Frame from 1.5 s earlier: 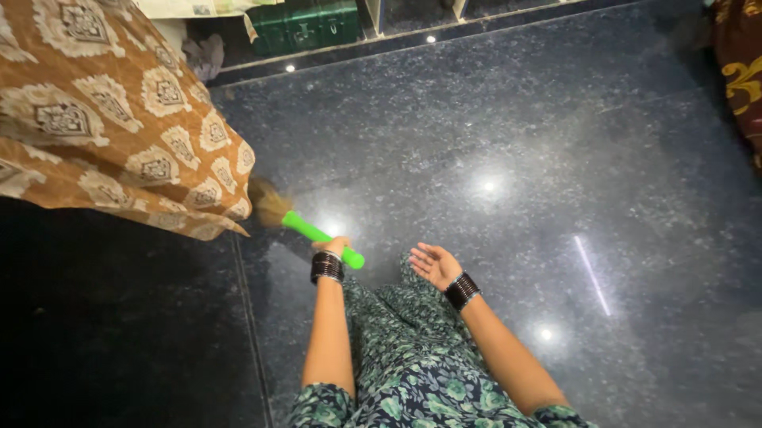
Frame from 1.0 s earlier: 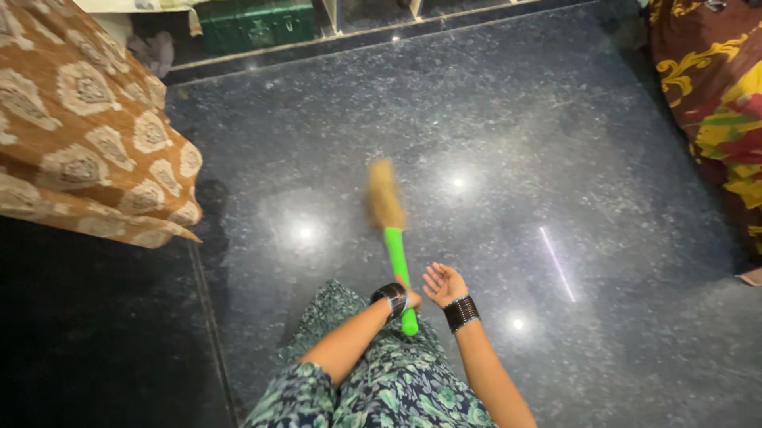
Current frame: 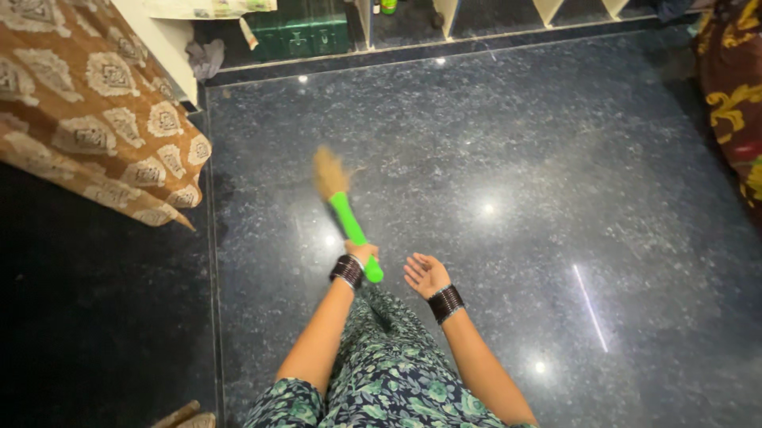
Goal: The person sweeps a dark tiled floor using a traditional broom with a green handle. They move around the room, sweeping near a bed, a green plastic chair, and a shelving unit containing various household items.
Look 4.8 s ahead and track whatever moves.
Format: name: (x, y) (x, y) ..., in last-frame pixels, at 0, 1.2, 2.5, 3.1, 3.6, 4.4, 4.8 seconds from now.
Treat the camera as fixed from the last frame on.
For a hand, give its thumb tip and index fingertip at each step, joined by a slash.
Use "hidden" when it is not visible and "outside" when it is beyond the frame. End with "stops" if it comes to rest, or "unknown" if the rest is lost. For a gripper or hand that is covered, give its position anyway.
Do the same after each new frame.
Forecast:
grass broom with green handle: (342, 207) (520, 322) (397, 322) (499, 378) (354, 360) (576, 424) (555, 416)
left hand: (378, 247)/(370, 242) (462, 342)/(470, 328) (442, 402)/(429, 365) (444, 415)/(450, 400) (422, 394)/(407, 388) outside outside/(502, 425)
right hand: (422, 253)/(413, 252) (479, 300)/(466, 305) (454, 358)/(446, 350) (447, 374)/(443, 375) (408, 384)/(401, 386) (565, 416)/(564, 417) (511, 392)/(513, 396)

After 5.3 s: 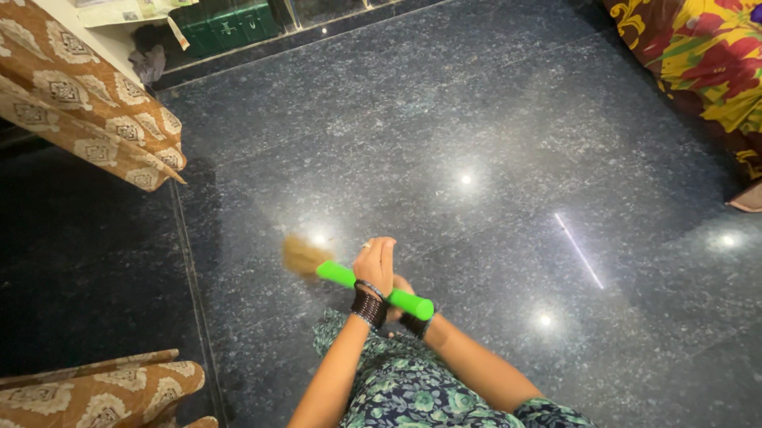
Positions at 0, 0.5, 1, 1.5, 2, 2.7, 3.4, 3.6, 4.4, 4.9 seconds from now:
grass broom with green handle: (341, 275) (413, 284) (511, 292) (370, 324) (443, 349) (551, 354) (462, 352) (524, 344) (517, 319) (410, 332)
left hand: (387, 244)/(392, 244) (444, 268)/(445, 272) (433, 298)/(437, 296) (402, 329)/(405, 325) (451, 353)/(455, 349) (490, 340)/(493, 336) (531, 346)/(532, 341) (563, 358)/(564, 349) (502, 324)/(506, 317) (474, 318)/(476, 313)
right hand: (382, 277)/(375, 280) (444, 277)/(438, 281) (456, 288)/(456, 291) (407, 331)/(398, 328) (487, 336)/(483, 340) (501, 334)/(498, 335) (521, 344)/(512, 339) (578, 342)/(573, 345) (506, 328)/(503, 329) (459, 330)/(454, 330)

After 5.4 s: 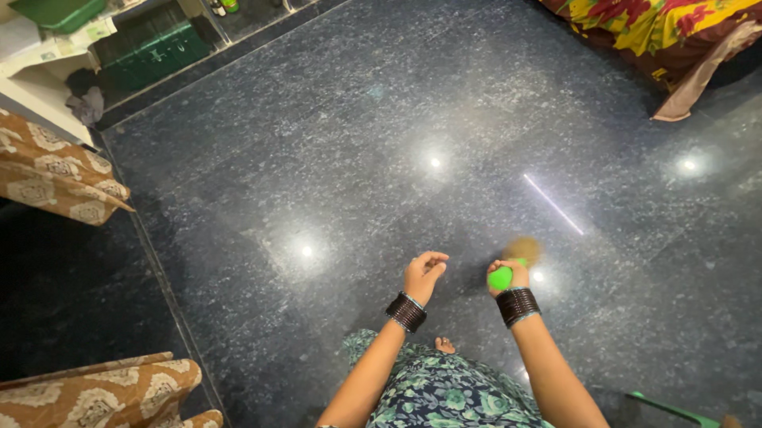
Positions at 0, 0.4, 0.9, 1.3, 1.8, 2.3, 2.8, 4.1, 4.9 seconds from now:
grass broom with green handle: (514, 264) (511, 252) (344, 285) (354, 293) (489, 257) (407, 244) (344, 269) (403, 222) (416, 251)
left hand: (442, 266)/(445, 260) (421, 260)/(424, 253) (384, 270)/(387, 269) (380, 266)/(386, 272) (397, 267)/(401, 267) (383, 266)/(385, 264) (399, 252)/(398, 250) (396, 235)/(398, 233) (429, 265)/(431, 264)
right hand: (502, 258)/(504, 259) (455, 256)/(457, 258) (387, 293)/(386, 293) (403, 281)/(395, 286) (458, 260)/(460, 260) (405, 274)/(404, 273) (388, 266)/(381, 266) (402, 249)/(402, 248) (456, 271)/(438, 273)

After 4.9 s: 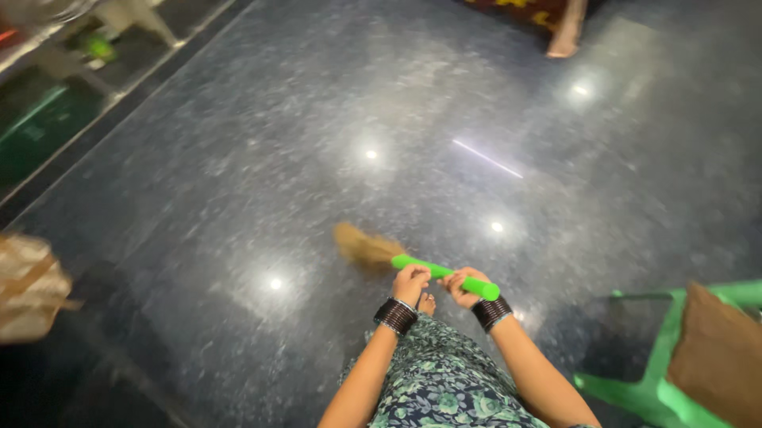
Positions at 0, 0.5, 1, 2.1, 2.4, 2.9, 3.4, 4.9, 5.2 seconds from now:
grass broom with green handle: (408, 264) (582, 276) (579, 266) (587, 204) (607, 216) (550, 219) (583, 228) (496, 241) (594, 215)
left hand: (426, 274)/(427, 271) (518, 287)/(521, 284) (557, 252)/(556, 251) (597, 230)/(586, 225) (595, 233)/(585, 239) (564, 228)/(555, 232) (559, 242)/(549, 239) (551, 249)/(551, 260) (606, 253)/(595, 260)
right hand: (454, 270)/(437, 278) (532, 279)/(533, 283) (590, 245)/(587, 248) (595, 227)/(589, 228) (583, 234)/(572, 239) (551, 226)/(543, 229) (553, 241)/(542, 242) (548, 258)/(546, 265) (586, 254)/(584, 256)

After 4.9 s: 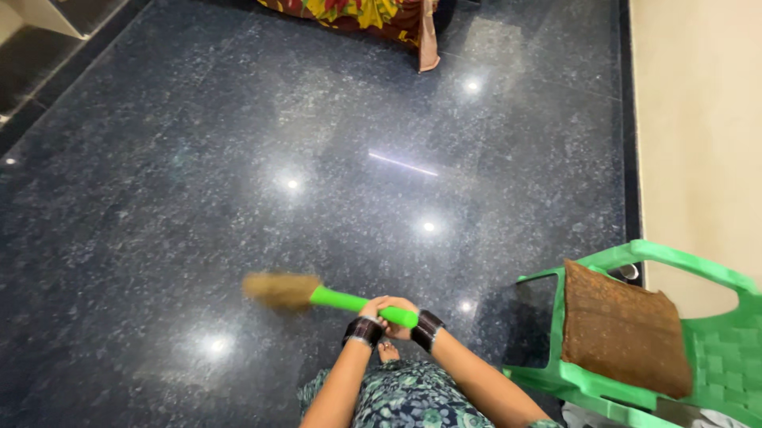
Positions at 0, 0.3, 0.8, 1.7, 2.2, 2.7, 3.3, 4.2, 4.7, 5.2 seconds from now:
grass broom with green handle: (329, 297) (415, 250) (370, 241) (403, 256) (518, 266) (476, 250) (445, 285) (437, 292) (391, 240) (387, 262)
left hand: (388, 289)/(388, 301) (433, 285)/(423, 294) (393, 284)/(390, 292) (437, 286)/(437, 285) (449, 272)/(453, 266) (440, 269)/(445, 269) (415, 266)/(429, 280) (399, 275)/(403, 281) (413, 284)/(407, 288) (391, 283)/(383, 295)
right hand: (378, 304)/(377, 312) (412, 291)/(411, 294) (376, 305)/(375, 308) (453, 283)/(439, 282) (465, 262)/(465, 265) (472, 264)/(466, 266) (413, 275)/(411, 277) (397, 283)/(395, 284) (406, 297)/(404, 301) (377, 298)/(377, 297)

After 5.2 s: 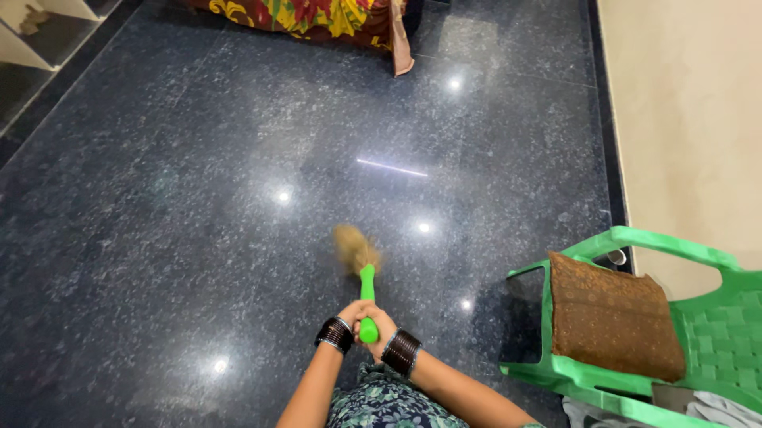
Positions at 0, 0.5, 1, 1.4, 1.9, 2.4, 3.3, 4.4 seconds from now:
grass broom with green handle: (368, 278) (250, 291) (147, 398) (177, 291) (70, 325) (23, 386) (40, 233) outside
left hand: (374, 299)/(367, 313) (283, 318)/(289, 320) (210, 350)/(217, 359) (217, 308)/(219, 314) (139, 328)/(141, 328) (75, 325)/(75, 328) (85, 249)/(88, 249) (33, 224)/(37, 228)
right hand: (360, 316)/(360, 315) (279, 345)/(280, 348) (216, 359)/(218, 369) (207, 338)/(210, 337) (130, 347)/(142, 354) (120, 272)/(123, 278) (64, 251)/(68, 258) (9, 233)/(10, 239)

